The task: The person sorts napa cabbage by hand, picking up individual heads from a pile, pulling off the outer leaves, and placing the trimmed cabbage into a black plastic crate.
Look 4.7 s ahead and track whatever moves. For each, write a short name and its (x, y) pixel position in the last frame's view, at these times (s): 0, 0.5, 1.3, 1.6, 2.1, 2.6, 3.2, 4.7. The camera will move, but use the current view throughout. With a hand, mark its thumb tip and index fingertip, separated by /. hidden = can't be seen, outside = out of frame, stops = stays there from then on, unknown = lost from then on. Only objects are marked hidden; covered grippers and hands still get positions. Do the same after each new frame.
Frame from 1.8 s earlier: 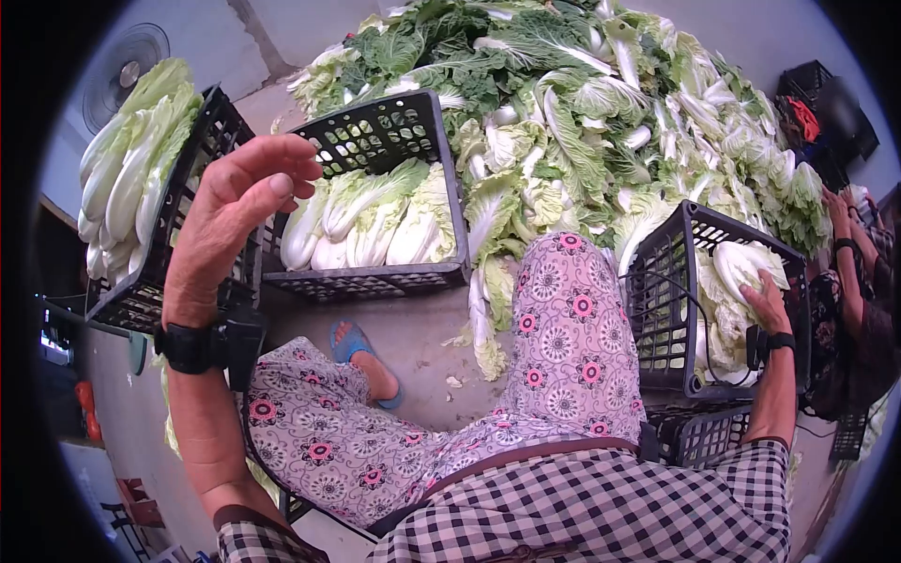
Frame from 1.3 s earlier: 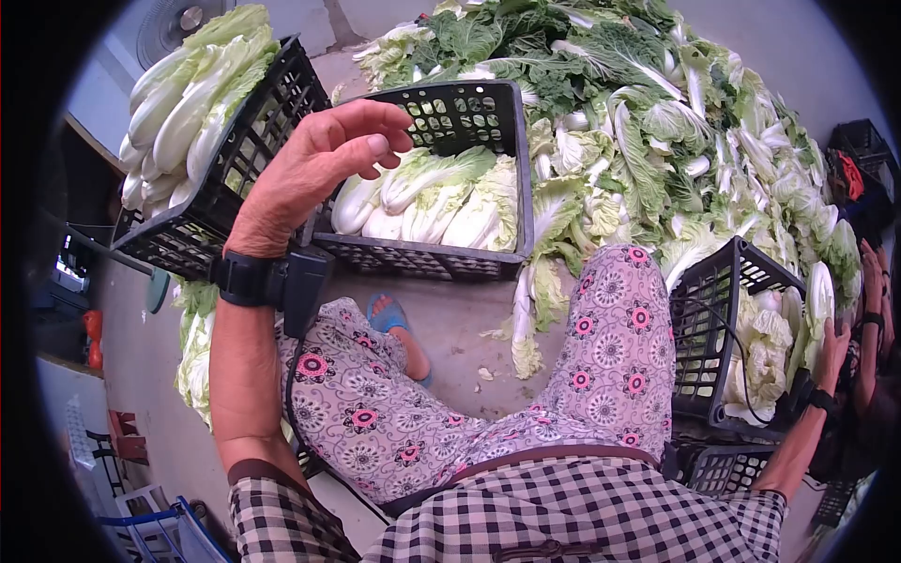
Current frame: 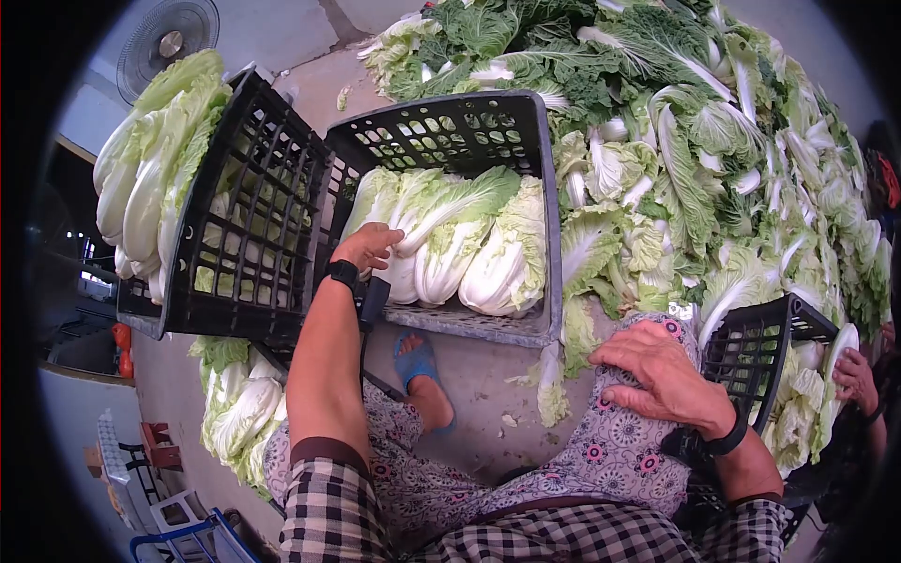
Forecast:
slender green-tipped napa cabbage: (450, 208) (454, 211) (556, 377) (500, 463) (536, 517) (856, 319) (822, 363) (822, 363)
pale frilly napa cabbage: (448, 258) (448, 258) (448, 258) (448, 258) (448, 258) (448, 258) hidden (463, 236)
left hand: (403, 233)/(387, 232) (431, 233)/(408, 226) (418, 407)/(509, 323) (396, 464)/(457, 456) outside/(369, 496) (534, 521)/(575, 433) (483, 404)/(486, 324) (462, 271)/(438, 251)
right hand: (612, 397)/(600, 359) (610, 397)/(599, 358) (591, 437)/(696, 282) (683, 506)/(792, 378) (537, 520)/(538, 442) (875, 361)/(876, 333) (818, 341)/(813, 313) (614, 337)/(606, 314)

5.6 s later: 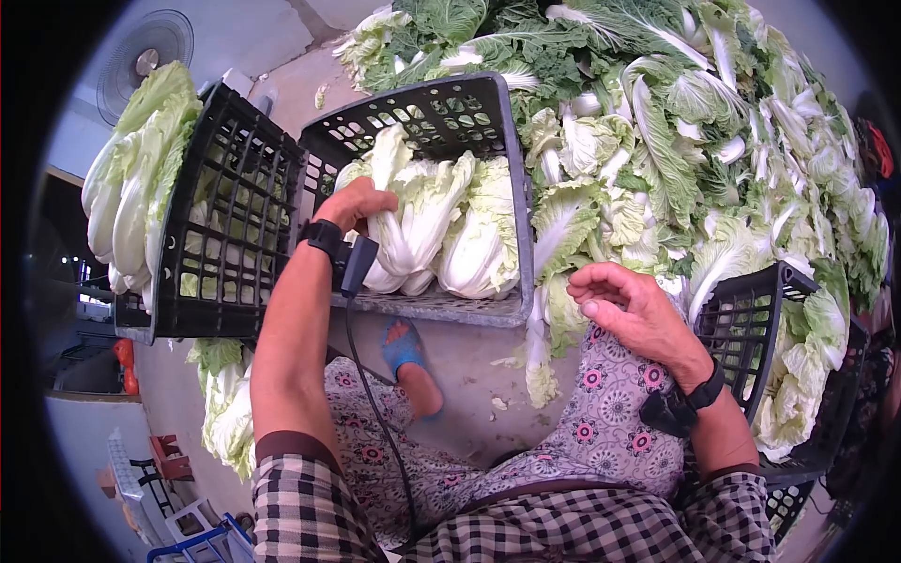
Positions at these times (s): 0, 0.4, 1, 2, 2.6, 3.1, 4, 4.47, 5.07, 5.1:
pale frilly napa cabbage: (411, 225) (431, 294) (487, 477) (857, 330) (831, 351) (842, 334) (817, 330) stops
left hand: (395, 205)/(390, 205) (388, 233)/(423, 215) (434, 460)/(409, 258) (481, 439)/(503, 317) (434, 409)/(458, 314) (418, 392)/(438, 319) (448, 279)/(447, 241) (463, 269)/(447, 251) (470, 262)/(444, 261) (469, 261)/(442, 261)
right hand: (588, 310)/(578, 282) (536, 360)/(551, 244) (612, 557)/(544, 224) (875, 384)/(864, 324) (849, 356)/(861, 356) (844, 348)/(856, 340) (665, 387)/(666, 344) (628, 385)/(621, 348) (628, 366)/(620, 332) (628, 366)/(620, 332)

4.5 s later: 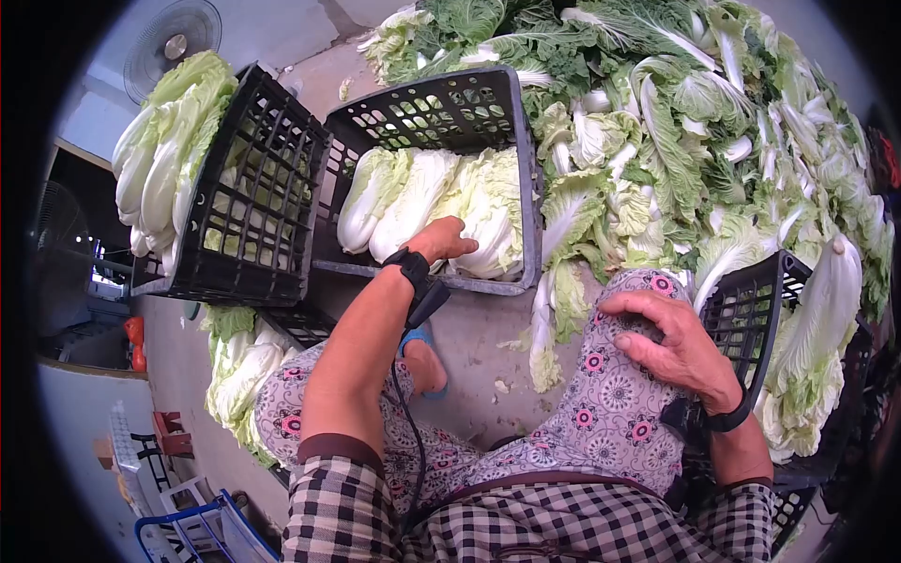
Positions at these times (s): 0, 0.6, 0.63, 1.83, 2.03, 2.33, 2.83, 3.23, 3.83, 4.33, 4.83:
broad yellow-leaved napa cabbage: (487, 218) (487, 212) (488, 212) (434, 155) (405, 147) (468, 263) (459, 362) (404, 355) (391, 371) (779, 357) (839, 404)
left hand: (473, 246)/(459, 230) (479, 240)/(455, 239) (479, 239)/(454, 239) (401, 137)/(411, 152) (333, 137)/(374, 148) (400, 211)/(467, 217) (333, 307)/(365, 236) (372, 331)/(394, 226) (357, 363)/(376, 187) (397, 442)/(465, 275) (382, 428)/(453, 312)
right hand: (621, 345)/(614, 307) (621, 328)/(613, 294) (622, 328)/(613, 294) (633, 317)/(626, 289) (626, 315)/(629, 256) (576, 313)/(598, 182) (553, 344)/(513, 254) (603, 286)/(538, 206) (494, 426)/(497, 252) (825, 425)/(800, 305) (868, 422)/(866, 379)

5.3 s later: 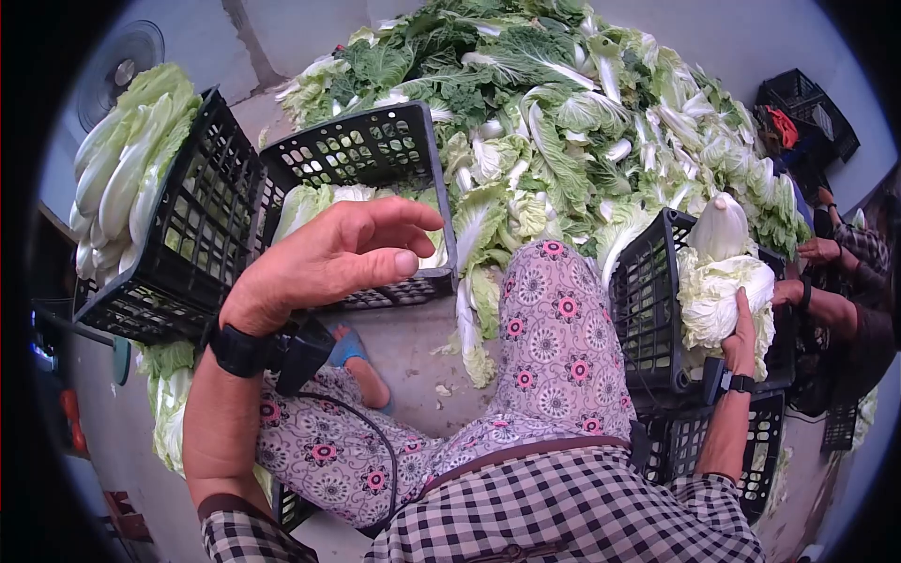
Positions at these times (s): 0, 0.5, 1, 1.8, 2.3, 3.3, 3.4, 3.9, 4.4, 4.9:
broad yellow-leaved napa cabbage: (726, 296) (761, 284) (761, 284) (761, 284) hidden hidden hidden hidden hidden hidden
light green napa cabbage: (301, 211) (301, 211) (301, 211) (301, 211) (301, 211) (302, 222) (302, 223) (302, 224) (306, 219) (309, 185)
left hand: (423, 267)/(438, 225) (430, 314)/(441, 264) (378, 303)/(384, 261) (365, 266)/(370, 239) (323, 209)/(327, 203) (294, 235)/(278, 245) (296, 242)/(279, 252) (297, 240)/(278, 243) (316, 244)/(290, 233) (304, 178)/(300, 188)
right hand: (740, 289)/(731, 285) (678, 263)/(665, 219) (560, 470)/(539, 509) (555, 489)/(517, 527) (483, 294)/(497, 296) (499, 255)/(496, 240) (495, 255)/(491, 240) unknown

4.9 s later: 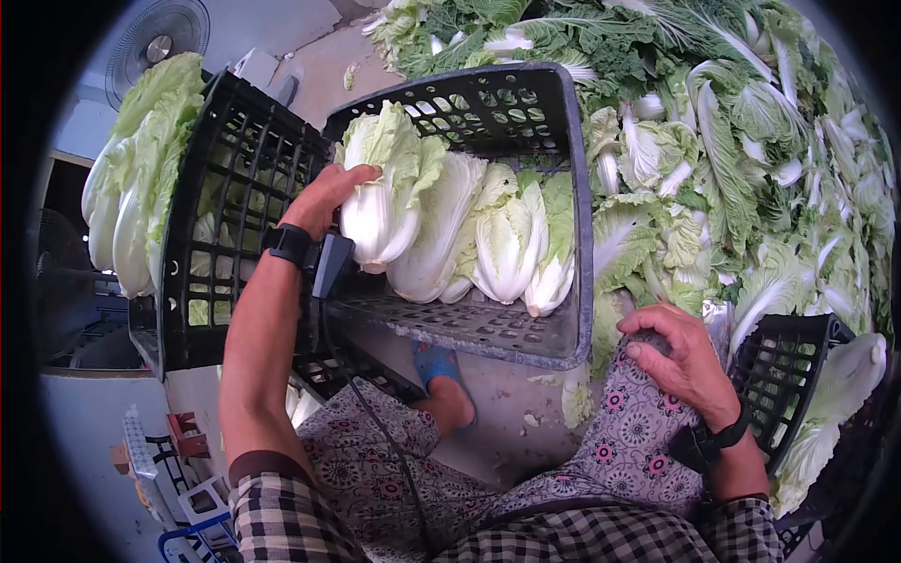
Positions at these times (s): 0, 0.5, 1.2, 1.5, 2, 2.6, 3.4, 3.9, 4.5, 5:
light green napa cabbage: (384, 186) (505, 466) outside outside hidden hidden (859, 427) (861, 437) stops
left hand: (375, 176)/(375, 181) (465, 406)/(514, 376) outside/(504, 476) outside/(555, 499) outside/(543, 524) outside/(538, 509) (506, 555)/(521, 481) (338, 416)/(357, 345) (376, 224)/(377, 217) (411, 221)/(402, 223)
right hand: (632, 354)/(634, 324) (585, 481)/(588, 485) outside/(592, 482) outside/(683, 486) unknown

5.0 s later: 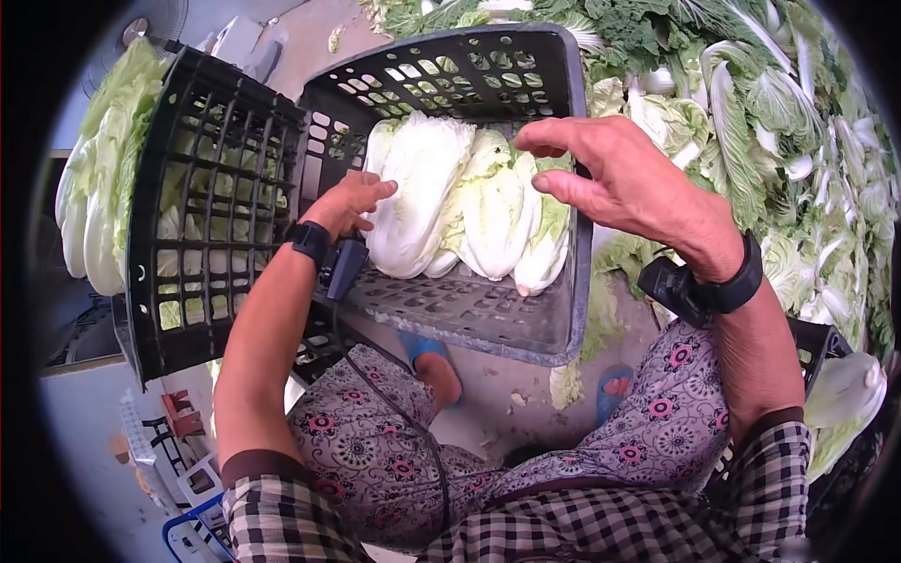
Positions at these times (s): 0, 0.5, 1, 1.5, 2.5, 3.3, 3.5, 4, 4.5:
large white napa cabbage: (417, 194) (420, 194) (437, 196) (426, 179) (812, 237) hidden (872, 403) (834, 418) (808, 396)
left hand: (396, 187)/(385, 190) (400, 220)/(384, 231) (436, 232)/(421, 226) (386, 172)/(406, 183) (186, 357)/(356, 185) (301, 387)/(349, 303) (339, 421)/(378, 325) (388, 429)/(423, 337) (373, 433)/(407, 344)
right hand: (546, 176)/(529, 136) (562, 170)/(546, 131) (563, 179)/(542, 143) (562, 197)/(534, 114) unknown

